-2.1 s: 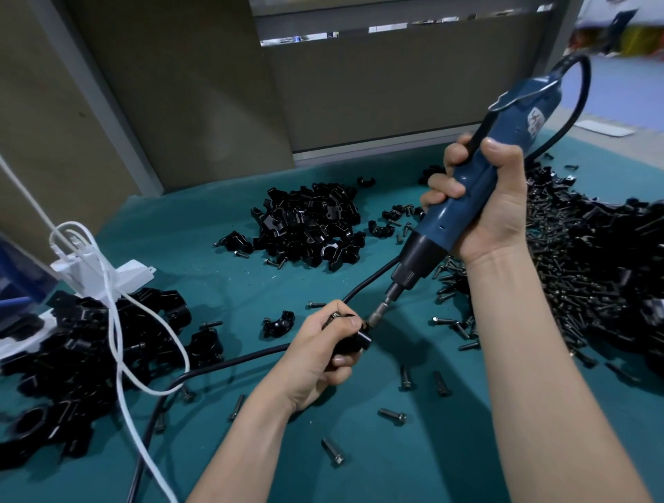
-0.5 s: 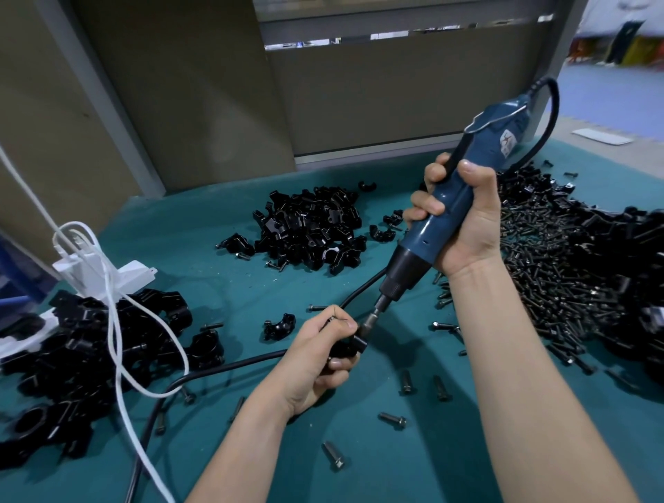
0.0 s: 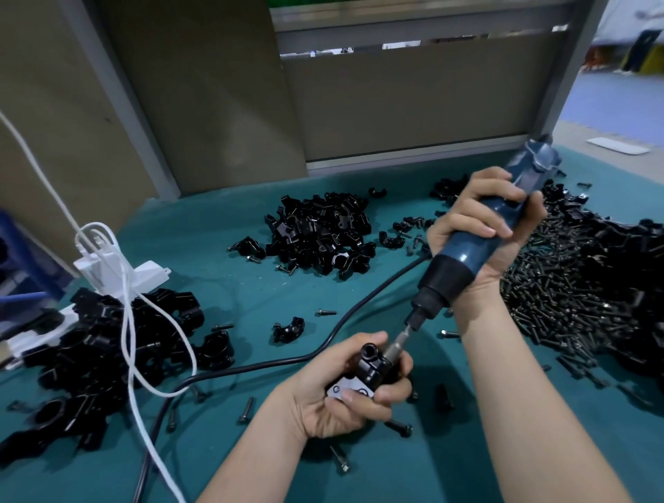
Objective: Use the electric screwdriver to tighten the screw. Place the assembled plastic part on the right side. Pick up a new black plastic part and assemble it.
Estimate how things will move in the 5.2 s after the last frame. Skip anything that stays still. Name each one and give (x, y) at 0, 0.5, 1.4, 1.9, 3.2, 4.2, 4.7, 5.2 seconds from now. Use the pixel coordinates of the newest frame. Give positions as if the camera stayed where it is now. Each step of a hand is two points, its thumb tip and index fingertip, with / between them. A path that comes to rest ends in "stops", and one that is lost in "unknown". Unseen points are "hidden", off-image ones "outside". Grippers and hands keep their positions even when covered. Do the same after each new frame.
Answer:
blue electric screwdriver: (480, 233) (492, 250) (421, 298) (419, 307) (431, 294) stops
assembled black plastic clamp: (327, 327) (301, 306) hidden hidden hidden hidden hidden hidden
black plastic clamp body: hidden hidden hidden hidden (569, 259) (403, 283) (381, 334) (343, 357)
small black plastic clamp cap: hidden hidden hidden hidden (484, 206) (374, 263) (352, 318) (328, 345)

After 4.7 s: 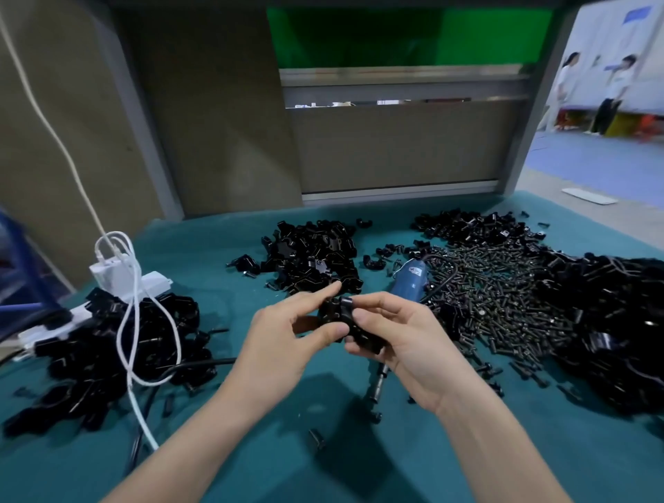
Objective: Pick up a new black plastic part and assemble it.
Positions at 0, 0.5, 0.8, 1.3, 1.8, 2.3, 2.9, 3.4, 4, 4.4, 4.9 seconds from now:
black plastic clamp body: (355, 324) (325, 352) (324, 354) (305, 359) (315, 354) (322, 348) (327, 346) (328, 351) (327, 357) (327, 357) (332, 363)
small black plastic clamp cap: (332, 309) (312, 342) (311, 344) (294, 348) (315, 347) (324, 338) (324, 333) (327, 338) (326, 344) (327, 346) (334, 350)
left hand: (344, 325)/(345, 277) (316, 352)/(328, 309) (313, 352)/(320, 306) (310, 352)/(322, 335) (306, 357)/(331, 341) (307, 354)/(316, 327) (321, 353)/(322, 319) (320, 362)/(322, 335) (320, 369)/(326, 342) (321, 371)/(323, 347) (326, 372)/(327, 350)
right hand: (353, 312)/(345, 307) (341, 359)/(317, 336) (311, 374)/(308, 330) (311, 367)/(318, 342) (310, 364)/(311, 341) (318, 349)/(329, 329) (323, 350)/(325, 331) (331, 354)/(330, 336) (331, 364)/(330, 342) (333, 364)/(330, 339) (508, 334)/(499, 334)

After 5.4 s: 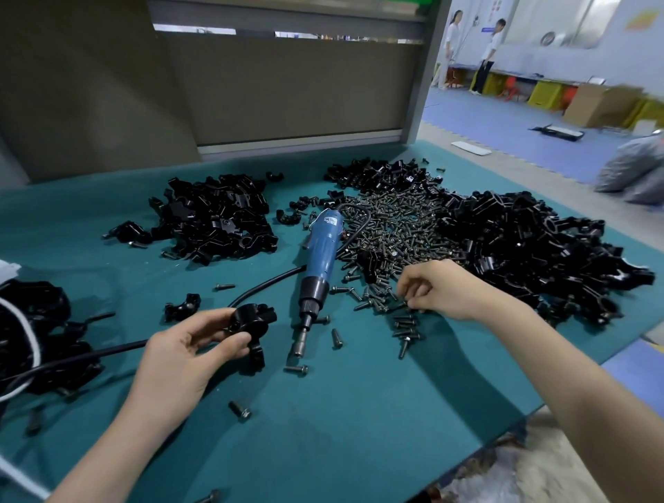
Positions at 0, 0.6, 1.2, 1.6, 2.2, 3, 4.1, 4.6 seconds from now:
black plastic clamp body: (250, 329) (253, 330) (256, 330) (254, 340) (253, 340) (253, 343) (247, 324) (246, 325)
small metal screw: (400, 301) (354, 276) (250, 310) (236, 325) (237, 327) (237, 327) (232, 317) (231, 318)
right hand: (416, 303)/(400, 300) (356, 280)/(352, 272) (253, 306)/(250, 295) (240, 321)/(235, 313) (237, 318)/(234, 311) (228, 320)/(235, 311) (282, 342)/(277, 337) (297, 309)/(294, 305)

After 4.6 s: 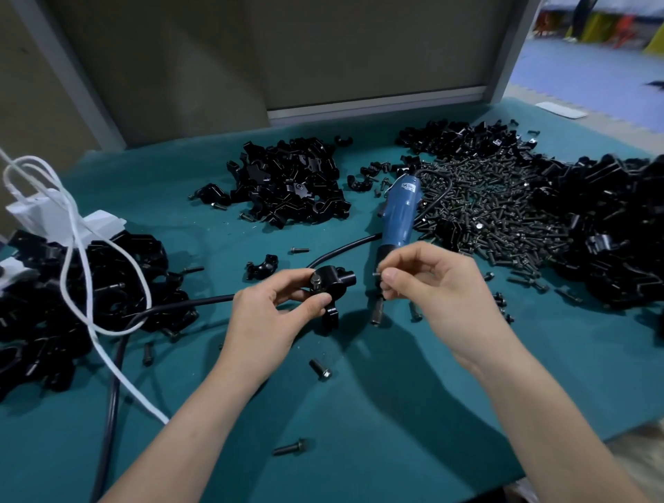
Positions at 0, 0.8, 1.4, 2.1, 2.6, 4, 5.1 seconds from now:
black plastic clamp body: (330, 288) (327, 287) (323, 279) stops
small metal screw: hidden hidden hidden hidden hidden (436, 223) (346, 251)
left hand: (333, 299)/(329, 272) (323, 299)/(319, 277) (320, 296)/(318, 272) (319, 299)/(316, 272) (323, 295)/(316, 271) (317, 296)/(314, 269) (318, 295)/(318, 274)
right hand: (381, 277)/(380, 273) (502, 227)/(491, 220) (526, 214)/(501, 206) (448, 218)/(431, 217) (444, 195)/(443, 200) (450, 225)/(438, 222) (345, 248)/(347, 250)

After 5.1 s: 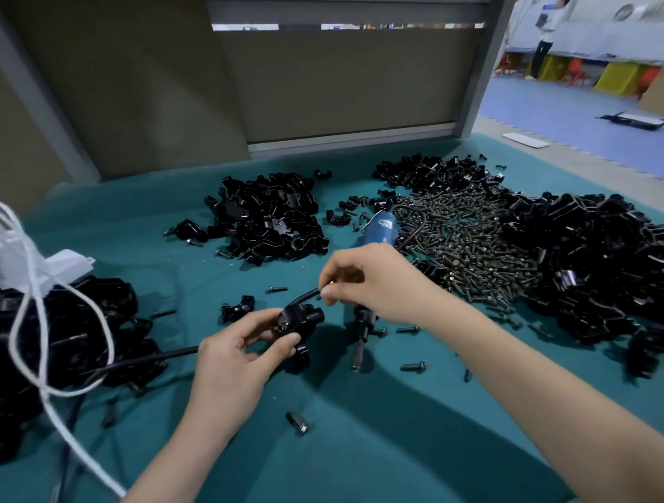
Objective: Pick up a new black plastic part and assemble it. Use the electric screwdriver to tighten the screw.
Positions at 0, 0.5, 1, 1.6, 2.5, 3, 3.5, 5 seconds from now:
blue electric screwdriver: (378, 236) (378, 236) (378, 236) (378, 236) (372, 246) (392, 254) (407, 244) (401, 245)
black plastic clamp body: (299, 326) (299, 326) (299, 322) (259, 327) (263, 327) (265, 343) (282, 352) (281, 354)
small metal screw: (323, 295) (293, 306) (297, 303) (267, 293) (242, 307) (270, 324) hidden hidden
left hand: (295, 340)/(294, 321) (298, 343)/(296, 318) (298, 337)/(295, 309) (275, 313)/(275, 312) (261, 311)/(273, 316) (285, 337)/(282, 342) (306, 353)/(294, 357) (308, 351)/(292, 357)
right hand: (322, 292)/(324, 293) (292, 302)/(300, 307) (292, 295)/(293, 315) (262, 291)/(269, 306) (359, 230)/(364, 243) (402, 198)/(379, 200) (407, 203)/(409, 208) (399, 205)/(404, 210)

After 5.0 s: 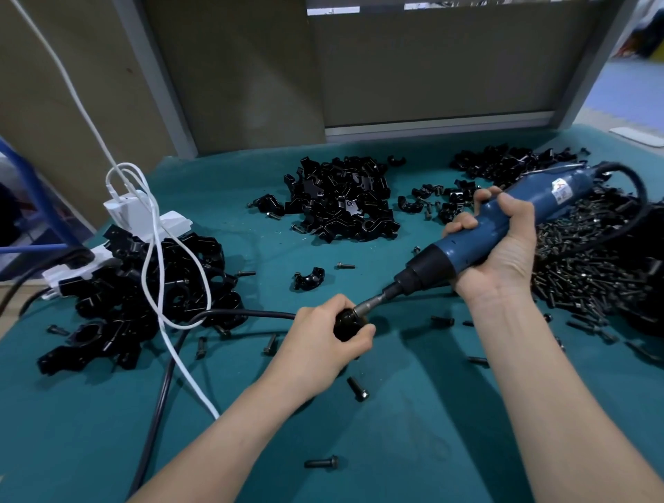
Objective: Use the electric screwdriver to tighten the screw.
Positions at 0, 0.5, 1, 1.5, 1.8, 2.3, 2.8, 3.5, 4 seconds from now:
blue electric screwdriver: (488, 230) (485, 230) (490, 226) (514, 232) (501, 234) (494, 235) (494, 234) (512, 241) (518, 241)
black plastic clamp body: (348, 325) (346, 324) (365, 364) (342, 346) (340, 343) (348, 343) (351, 345) (360, 336) (368, 328)
left hand: (373, 326)/(357, 328) (370, 325)/(358, 330) (383, 341)/(376, 352) (365, 329)/(365, 340) (361, 327)/(365, 335) (371, 318)/(363, 337) (373, 319)/(364, 341) unknown
right hand: (487, 192)/(493, 196) (480, 193)/(486, 196) (491, 187)/(490, 186) (528, 191)/(519, 185) (507, 192)/(503, 191) (500, 195)/(496, 193) (498, 195)/(497, 194) (532, 195)/(517, 184) (537, 207)/(524, 199)

